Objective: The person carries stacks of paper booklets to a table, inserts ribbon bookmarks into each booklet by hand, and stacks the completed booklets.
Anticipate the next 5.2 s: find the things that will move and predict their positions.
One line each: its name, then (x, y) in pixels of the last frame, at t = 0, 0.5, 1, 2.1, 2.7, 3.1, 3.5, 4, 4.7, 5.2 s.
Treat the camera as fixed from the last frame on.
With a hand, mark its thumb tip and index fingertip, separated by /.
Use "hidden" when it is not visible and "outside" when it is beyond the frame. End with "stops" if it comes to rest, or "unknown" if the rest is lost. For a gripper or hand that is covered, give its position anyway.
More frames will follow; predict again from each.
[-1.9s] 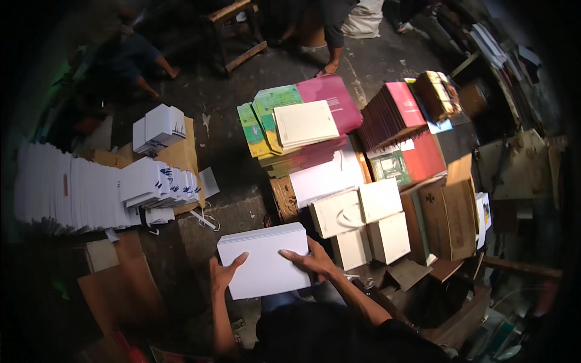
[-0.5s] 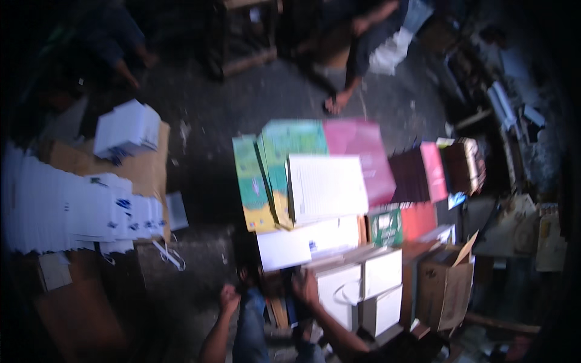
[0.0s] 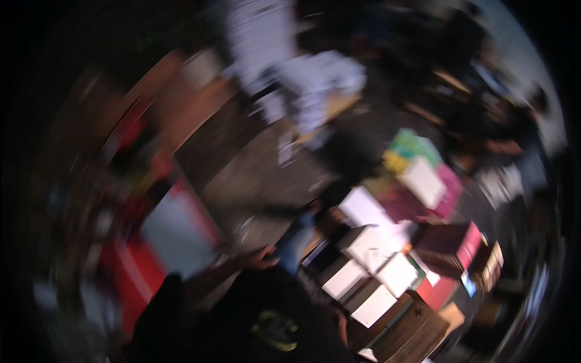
stack of white booklets with blue ribbons: hidden (92, 319) (92, 319) (98, 315) (128, 297) (150, 310) (169, 293) (131, 291) stops
left hand: (275, 258)/(273, 249) (212, 309)/(214, 309) (105, 333)/(106, 337) (92, 316)/(100, 320) (103, 315)/(117, 307) (105, 278)/(119, 276) (109, 252)/(114, 246) (121, 293)/(113, 282) (155, 307)/(143, 291) (137, 284)/(125, 275)
right hand: (313, 298)/(319, 299) (287, 284)/(288, 276) (166, 311)/(171, 306) (108, 302)/(117, 302) (135, 289)/(142, 286) (160, 302)/(161, 292) (182, 272)/(177, 275) (153, 279)/(160, 261) (138, 259)/(127, 235) (118, 269)/(115, 267)

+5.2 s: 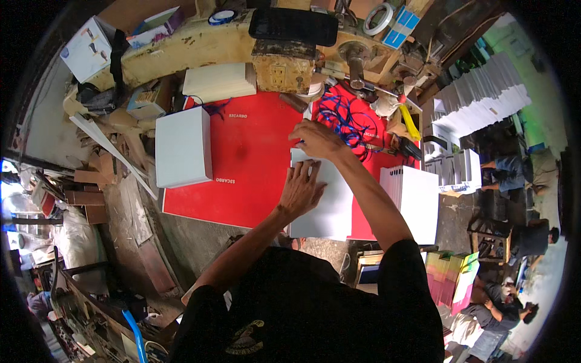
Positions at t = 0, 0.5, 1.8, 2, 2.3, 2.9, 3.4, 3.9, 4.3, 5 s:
white booklet with blue ribbon: (321, 200) (321, 194) (323, 195) (311, 193) (243, 188) stops
white booklet with blue ribbon: hidden hidden hidden hidden (322, 195) (325, 196) (327, 197) (299, 195) (247, 185) (248, 186)
left hand: (324, 187)/(320, 164) (330, 191)/(321, 147) (302, 184)/(290, 174) (273, 188)/(269, 184) (232, 179)/(228, 175) (340, 189)/(336, 153) (337, 171)/(330, 146) (275, 198)/(267, 193) (258, 192)/(245, 173) (333, 187)/(327, 159)
right hand: (301, 144)/(294, 137) (341, 129)/(339, 127) (344, 201)/(354, 189) (323, 197)/(332, 182) (315, 139)/(310, 134) (361, 138)/(359, 135) (323, 250)/(317, 246) (320, 215)/(329, 202) (307, 143)/(302, 139) (368, 171)/(366, 168)

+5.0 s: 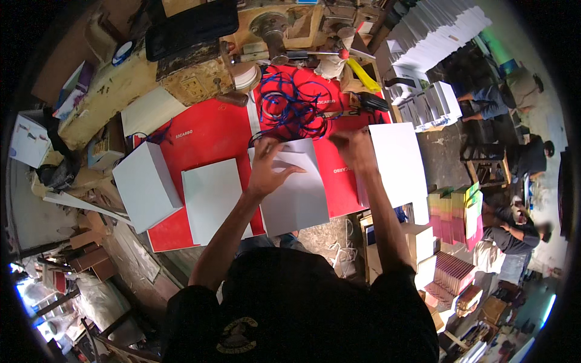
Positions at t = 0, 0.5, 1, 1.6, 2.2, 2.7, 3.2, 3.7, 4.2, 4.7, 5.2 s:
white booklet with blue ribbon: (212, 199) (212, 199) (212, 199) (212, 199) (212, 199) (212, 199) (212, 199) (212, 199) (212, 199) (225, 204) (210, 201)
white booklet with blue ribbon: (215, 201) (215, 201) (203, 201) (189, 200) (195, 197) (193, 194) (189, 209) (156, 209) (411, 166) (395, 179) hidden
white booklet with blue ribbon: (293, 189) (293, 186) (223, 204) (228, 201) (230, 201) (228, 200) (221, 206) (166, 201) (415, 166) (401, 178) (405, 175)
left hand: (301, 171)/(285, 145) (285, 171)/(253, 150) (204, 217)/(204, 214) (211, 218)/(206, 213) (202, 213)/(198, 209) (199, 212)/(190, 215) (194, 230)/(177, 223) (142, 249)/(111, 238) (355, 246)/(358, 198) (256, 217)/(251, 196) (301, 176)/(285, 147)
right hand: (335, 142)/(333, 138) (311, 232)/(313, 227) (282, 184)/(277, 173) (251, 173)/(244, 165) (244, 237)/(233, 204) (241, 243)/(233, 201) (232, 240)/(220, 203) (235, 209)/(223, 184) (425, 186)/(424, 180) (355, 150)/(363, 136) (264, 122)/(259, 124)

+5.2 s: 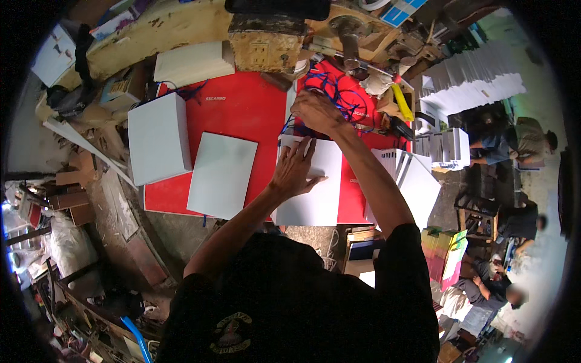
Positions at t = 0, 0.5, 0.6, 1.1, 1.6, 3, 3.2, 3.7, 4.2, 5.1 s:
white booklet with blue ribbon: (310, 181) (314, 184) (313, 187) (301, 184) (242, 180) (230, 180) (230, 180) (230, 180) hidden hidden
white booklet with blue ribbon: hidden hidden hidden hidden (308, 183) (308, 181) (312, 186) (307, 183) (232, 181) (220, 181)
left hand: (322, 176)/(315, 144) (323, 173)/(312, 138) (312, 165)/(299, 137) (296, 177)/(259, 144) (215, 162)/(209, 152) (325, 177)/(318, 134) (319, 173)/(316, 136) (313, 168)/(305, 135) (215, 185)/(211, 179) (314, 165)/(307, 142)
right hand: (301, 114)/(296, 115) (330, 112)/(330, 111) (341, 134)/(340, 131) (326, 224)/(330, 218) (309, 146)/(309, 136) (337, 120)/(336, 118) (348, 144)/(348, 142) (307, 236)/(310, 230) (297, 201)/(298, 190) (349, 162)/(350, 160)

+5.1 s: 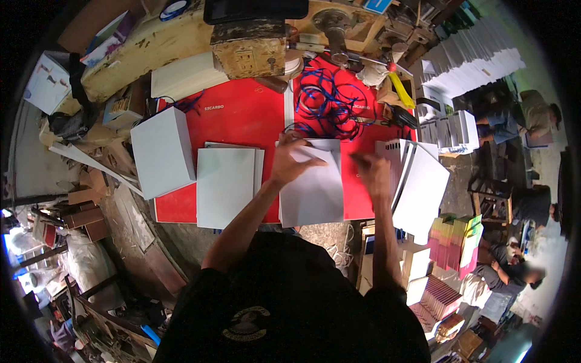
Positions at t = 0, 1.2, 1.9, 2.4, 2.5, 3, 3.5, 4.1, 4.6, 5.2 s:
white booklet with blue ribbon: (310, 184) (231, 192) (241, 198) stops
white booklet with blue ribbon: hidden (312, 180) (314, 180) (311, 181) (307, 183) (312, 199) (314, 202) (316, 194) (307, 200) (272, 232)
left hand: (318, 163)/(308, 141) (219, 193)/(206, 187) (331, 168)/(322, 139) (290, 145)/(287, 137) (266, 147)/(269, 140) (253, 198)/(266, 177) (268, 199)/(272, 180) (317, 179)/(297, 146) (280, 198)/(266, 187) (242, 167)/(267, 157)
right hand: (353, 157)/(354, 155) (296, 130)/(292, 125) (348, 124)/(346, 121) (315, 225)/(317, 220) (329, 222)/(330, 217) (382, 139)/(385, 135) (300, 162)/(301, 159) (326, 252)/(330, 251) (321, 220)/(329, 213) (305, 272)/(307, 268)

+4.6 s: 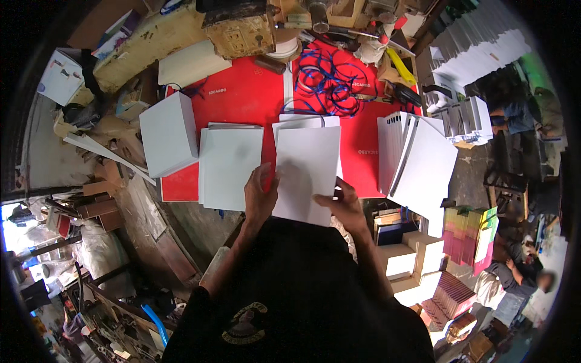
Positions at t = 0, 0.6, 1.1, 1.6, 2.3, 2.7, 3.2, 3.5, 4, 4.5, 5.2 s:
white booklet with blue ribbon: (306, 175) (261, 200) (437, 154) (427, 163) stops
white booklet with blue ribbon: hidden hidden (317, 160) (311, 158) (313, 158) (306, 163) (301, 171) (234, 166) (221, 168) stops
white booklet with blue ribbon: hidden hidden hidden hidden hidden hidden hidden (315, 157) (312, 157) (307, 161) (273, 174)
left hand: (280, 174)/(267, 164) (236, 138)/(261, 129) (272, 139)/(282, 144) (304, 177)/(299, 163) (312, 164)/(307, 116) (300, 144)/(286, 115) (281, 159)/(269, 152) (216, 154)/(207, 145) (322, 163)/(318, 116) (297, 130)/(293, 114) (243, 169)/(241, 163)
right hand: (321, 196)/(330, 189) (292, 242)/(295, 237) (436, 192)/(436, 181) (363, 129)/(373, 119) (330, 92)/(330, 92) (335, 189)/(334, 187) (316, 181)/(314, 179) (298, 108)/(295, 103) (327, 93)/(325, 91) (318, 199)/(320, 196) (318, 180)/(322, 169)

